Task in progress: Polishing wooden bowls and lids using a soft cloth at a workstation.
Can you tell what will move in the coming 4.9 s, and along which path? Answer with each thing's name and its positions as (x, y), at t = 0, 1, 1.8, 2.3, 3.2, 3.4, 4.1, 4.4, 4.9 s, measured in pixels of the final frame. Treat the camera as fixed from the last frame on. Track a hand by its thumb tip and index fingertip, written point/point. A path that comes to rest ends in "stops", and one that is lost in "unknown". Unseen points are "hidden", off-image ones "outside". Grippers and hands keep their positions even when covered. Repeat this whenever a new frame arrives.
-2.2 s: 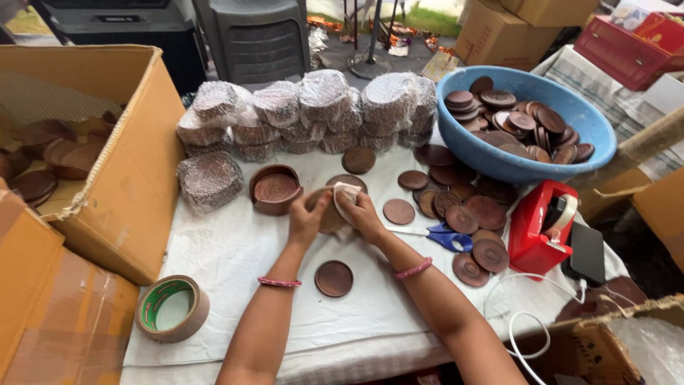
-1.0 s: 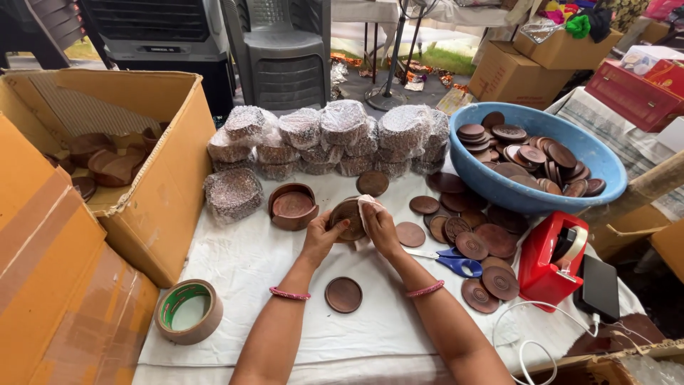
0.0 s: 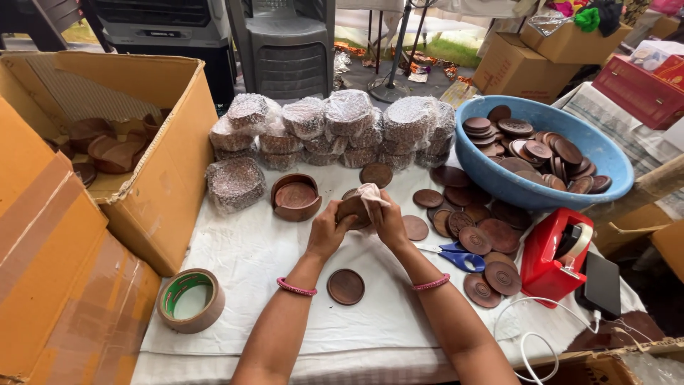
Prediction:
white polishing cloth: (370, 197) (378, 186) (499, 219) (493, 199) (337, 202) (329, 212) (343, 207) (347, 207) (341, 210)
dark brown wooden lid: (355, 211) (295, 193) stops
reddish-brown wooden lid: (499, 235) (499, 235) (478, 225) (468, 220) (361, 205) (330, 200) (326, 202) (332, 209) (327, 203)
left hand: (355, 215)/(344, 204) (312, 198)/(294, 198) (334, 207)/(324, 194) (341, 215)/(337, 200) (311, 195)/(346, 189) (308, 195)/(343, 192) (308, 198)/(334, 191) (321, 199)/(348, 194) (307, 196)/(329, 186)
right hand: (370, 198)/(367, 197) (390, 196)/(382, 188) (477, 231)/(516, 209) (469, 212)/(502, 204) (327, 222)/(337, 185) (324, 231)/(326, 198) (329, 227)/(331, 218) (330, 222)/(330, 198) (341, 217)/(343, 198)

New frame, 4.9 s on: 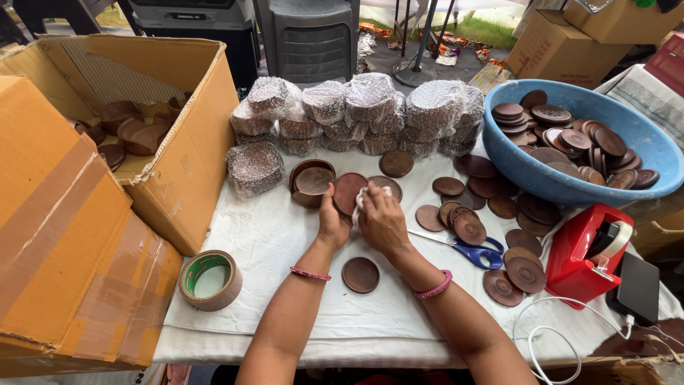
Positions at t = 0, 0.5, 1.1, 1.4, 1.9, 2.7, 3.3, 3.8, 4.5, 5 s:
white polishing cloth: (362, 200) (374, 199) (368, 199) (380, 199) (370, 205) (383, 194) (368, 192) (389, 197) (383, 197) (367, 198)
reddish-brown wooden lid: (349, 194) (362, 206) (358, 195) (357, 194) (361, 191) (374, 206) (378, 207) (380, 209) (355, 194) (351, 199)
left hand: (328, 184)/(351, 176) (353, 189)/(374, 189) (337, 185)/(368, 186) (335, 185)/(357, 180) (343, 188)/(368, 191) (359, 191)/(375, 183) (330, 182)/(367, 179) (361, 192)/(382, 189) (330, 181)/(355, 178) (330, 180)/(347, 173)
right hand: (362, 208)/(366, 188) (374, 189)/(385, 172) (353, 216)/(351, 192) (374, 207)/(373, 193) (358, 222)/(351, 206) (377, 195)/(390, 171) (349, 225)/(347, 195) (391, 187)/(391, 171) (387, 192)/(384, 178) (360, 222)/(353, 209)

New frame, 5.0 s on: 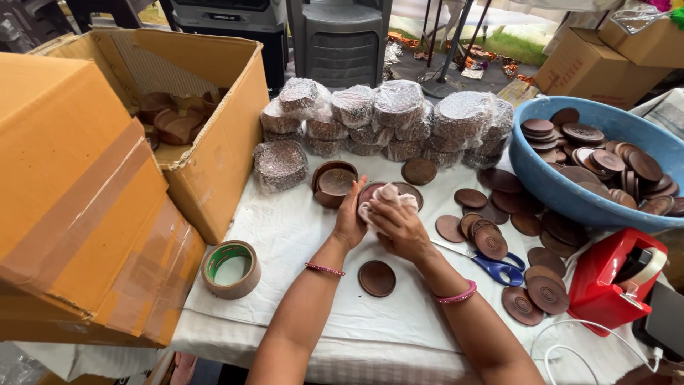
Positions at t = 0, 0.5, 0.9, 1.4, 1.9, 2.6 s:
white polishing cloth: (387, 202) (391, 201) (410, 199) (416, 195) (432, 196) (447, 193)
reddish-brown wooden lid: (374, 200) (374, 213) (320, 175) (335, 175) (360, 184) (360, 184)
left hand: (351, 181)/(368, 176) (384, 200)/(388, 195) (315, 179)/(307, 169) (351, 180)/(331, 170) (346, 174)/(324, 169) (357, 192)/(345, 172)
right hand: (378, 225)/(371, 212) (386, 203)/(391, 184) (407, 191)/(409, 184) (411, 195)/(417, 184) (432, 204)/(435, 183) (476, 218)/(488, 178)

